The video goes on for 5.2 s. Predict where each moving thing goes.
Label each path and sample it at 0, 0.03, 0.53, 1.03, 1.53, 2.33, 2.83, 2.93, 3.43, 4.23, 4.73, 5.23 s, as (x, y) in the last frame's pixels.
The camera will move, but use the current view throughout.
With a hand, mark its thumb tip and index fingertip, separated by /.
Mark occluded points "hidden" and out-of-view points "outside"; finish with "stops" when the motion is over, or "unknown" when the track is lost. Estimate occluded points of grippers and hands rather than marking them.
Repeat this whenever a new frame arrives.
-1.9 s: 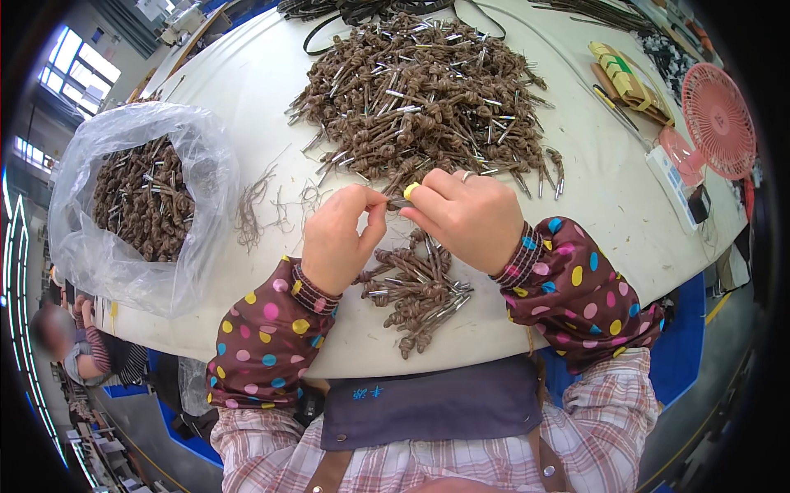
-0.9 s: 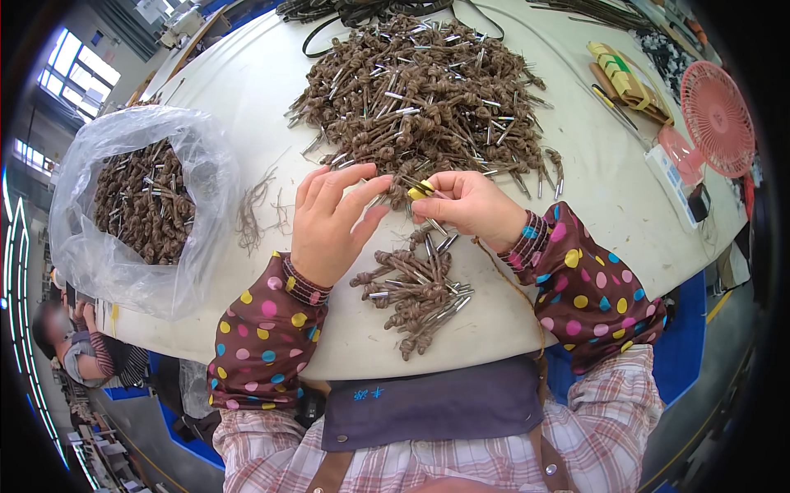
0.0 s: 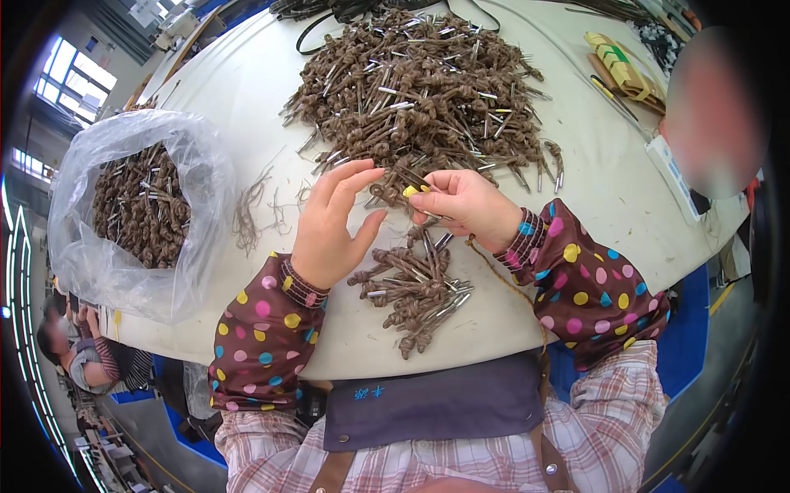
small thread snips: (421, 184) (420, 184) (414, 190) (431, 197) (427, 202) (420, 195) (400, 212) (400, 212) (430, 174) (434, 182) (432, 193) (439, 179)
brown knotted cord with metal tips: (407, 205) (407, 205) (400, 212) (404, 197) (399, 202) (387, 200) (391, 211) (392, 212) (387, 186) (397, 213) (405, 232) (409, 224)
left hand: (374, 207)/(374, 173) (374, 208)/(378, 173) (376, 211)/(380, 203) (351, 191)/(346, 168) (379, 206)/(379, 192) (363, 202)/(362, 195) (374, 212)/(378, 204) (374, 212)/(378, 205) (343, 181)/(342, 180) (383, 215)/(384, 210) (396, 227)/(398, 224) (393, 239)/(400, 225)
right hand: (411, 197)/(417, 204) (411, 198)/(417, 206) (407, 208)/(409, 214) (414, 201)/(417, 191) (413, 209)/(417, 200) (410, 208)/(421, 178) (410, 221)/(426, 205) (410, 223)/(425, 207) (412, 188)/(413, 179) (410, 196)/(415, 184) (410, 209)/(410, 198) (416, 197)/(420, 190)

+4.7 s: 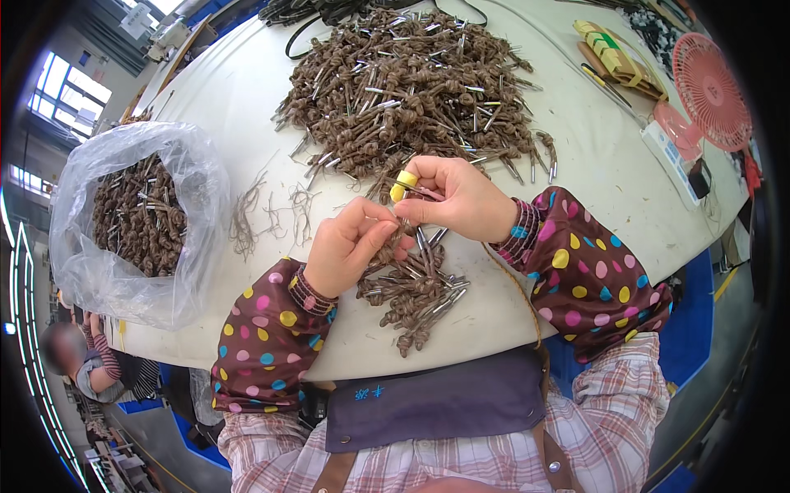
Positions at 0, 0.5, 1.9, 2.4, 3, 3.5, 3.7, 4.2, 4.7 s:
small thread snips: (421, 190) (428, 176) (393, 214) (393, 221) (416, 174) (424, 148) (423, 157) (430, 145) (425, 158)
brown knotted cord with metal tips: (396, 230) (401, 223) (358, 217) (366, 227) (376, 232) (403, 209) (402, 211) (405, 204) (394, 215)
left hand: (387, 226)/(390, 223) (384, 239)/(392, 224) (355, 203)/(352, 201) (364, 212)/(360, 209) (378, 219)/(371, 214) (336, 183)/(334, 174) (374, 214)/(377, 183) (377, 221)/(380, 211) (380, 224)/(380, 219)
right hand: (399, 208)/(400, 196) (405, 195)/(410, 188) (393, 216)/(404, 203) (390, 228)/(406, 213) (392, 193)/(395, 176) (400, 172)/(399, 157) (403, 175)/(398, 157) (414, 165)/(406, 153) (408, 178)/(398, 163)

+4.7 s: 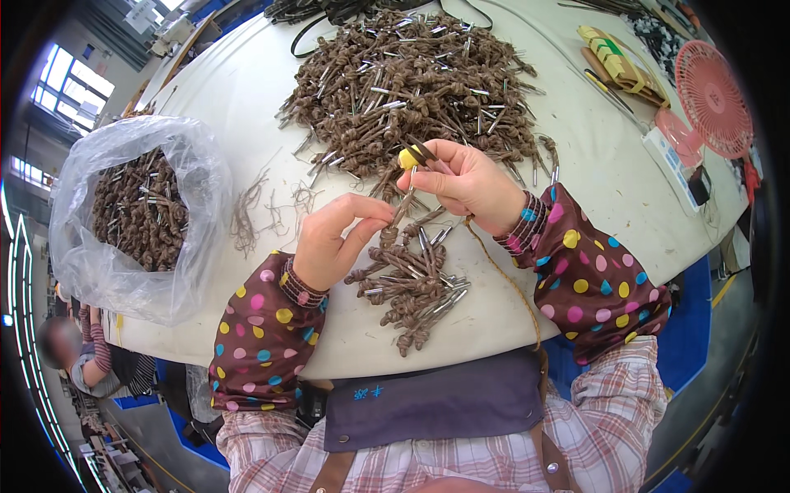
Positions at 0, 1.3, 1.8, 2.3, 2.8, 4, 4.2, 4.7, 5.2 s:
small thread snips: (430, 159) (430, 183) (427, 152) (423, 203) (410, 184) (417, 181) (415, 183) (419, 174) (411, 170)
brown knotted cord with metal tips: (397, 214) (378, 205) (412, 209) (419, 216) (400, 215) (411, 216) (411, 220) (417, 217) (397, 205)
left hand: (383, 223)/(383, 218) (373, 215)/(372, 206) (369, 201)/(373, 200) (313, 180)/(309, 157) (394, 209)/(405, 193) (390, 214)/(383, 197) (394, 217)/(388, 212) (302, 173)/(297, 165) (377, 213)/(381, 187)
right hand: (412, 178)/(403, 163) (405, 205)/(414, 186) (410, 176)/(410, 168) (425, 208)/(412, 189) (392, 197)/(388, 172) (401, 204)/(404, 188) (399, 207)/(405, 193) (404, 196)/(408, 192) (407, 186)/(406, 188)

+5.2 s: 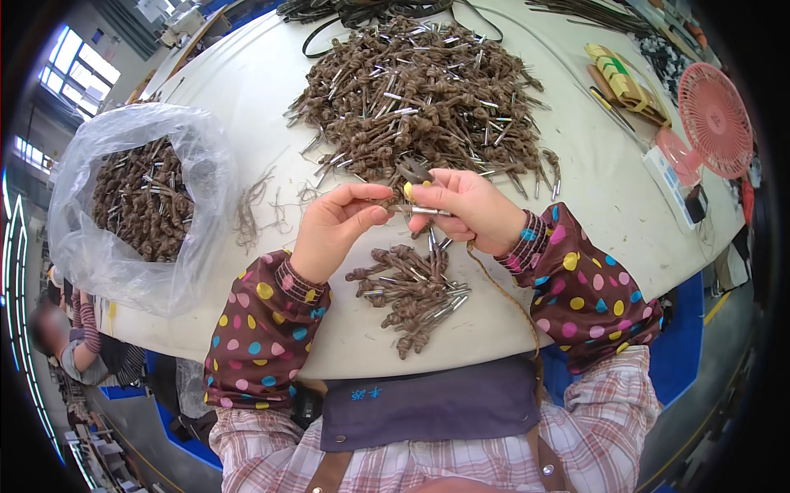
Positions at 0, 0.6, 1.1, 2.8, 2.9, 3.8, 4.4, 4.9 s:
small thread snips: (418, 175) (443, 205) (424, 200) (421, 189) (422, 189) (397, 206) (429, 191) (415, 194)
brown knotted cord with metal tips: (402, 208) (413, 273) hidden hidden hidden hidden hidden hidden
brown knotted cord with metal tips: hidden (424, 220) (400, 209) (400, 206) (400, 206) (391, 207) (400, 192) (395, 199)
left hand: (382, 215)/(387, 191) (385, 255)/(394, 249) (381, 214)/(387, 196) (377, 210)/(377, 202) (375, 209)/(375, 202) (374, 206)/(372, 202) (352, 188)/(348, 173) (359, 197)/(365, 186)
right hand: (414, 191)/(411, 193) (435, 217)/(427, 191) (425, 207)/(420, 174) (408, 208)/(404, 195) (408, 206)/(405, 190) (413, 213)/(423, 201) (412, 204)/(411, 191) (408, 209)/(411, 219)

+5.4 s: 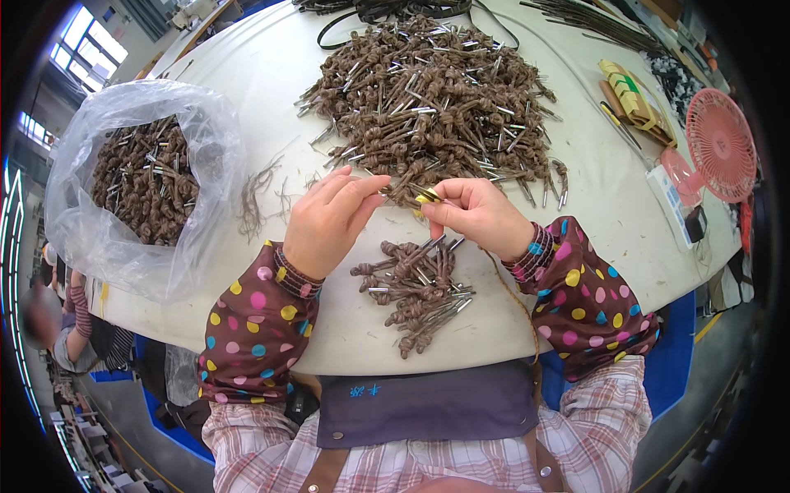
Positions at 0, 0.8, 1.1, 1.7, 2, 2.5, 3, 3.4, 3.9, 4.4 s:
small thread snips: (431, 195) (422, 206) (416, 215) (439, 205) (438, 205) (456, 181) (447, 196) (449, 189) (433, 214) (424, 226)
brown knotted cord with metal tips: (407, 200) (401, 212) (404, 217) (396, 203) (402, 214) (410, 211) (413, 220) (409, 236) (385, 216) (395, 226)
left hand: (374, 195)/(379, 180) (382, 200)/(384, 198) (393, 208)/(391, 207) (368, 194)/(363, 184) (398, 222)/(398, 207) (386, 202)/(383, 202) (400, 227)/(403, 218) (400, 229)/(406, 229) (385, 208)/(386, 206) (398, 218)/(397, 215)
right hand: (423, 208)/(424, 218) (420, 213)/(435, 193) (418, 222)/(435, 208) (422, 219)/(428, 201) (431, 215)/(439, 200) (431, 198)/(432, 194) (426, 211)/(429, 205) (423, 216)/(421, 203) (425, 217)/(434, 201) (420, 237)/(434, 217)

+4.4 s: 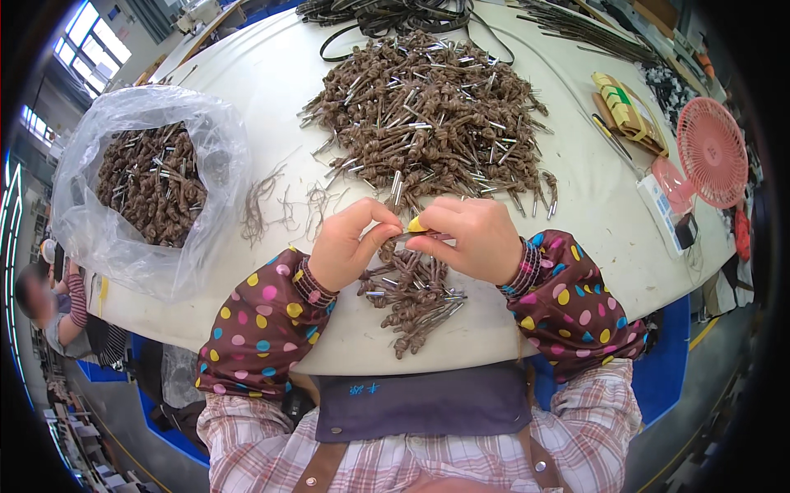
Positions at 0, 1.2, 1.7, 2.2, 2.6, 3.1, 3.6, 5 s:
small thread snips: (417, 234) (442, 190) (449, 188) (439, 206) (447, 201) (455, 184) (457, 178) (422, 229)
brown knotted cord with metal tips: (390, 234) (417, 226) (416, 225) (412, 232) (409, 222) (416, 222) (421, 218) (392, 222)
left hand: (392, 226)/(392, 223) (402, 238)/(400, 232) (388, 223)/(401, 193) (402, 246)/(404, 236) (386, 220)/(383, 221) (395, 238)/(413, 206) (390, 229)/(402, 221) (387, 217)/(390, 216)
right hand: (413, 244)/(427, 226) (417, 210)/(418, 201) (426, 209)/(424, 198) (423, 220)/(422, 204) (427, 212)/(431, 192) (431, 202)/(429, 185) (433, 197)/(428, 180) (412, 237)/(425, 222)

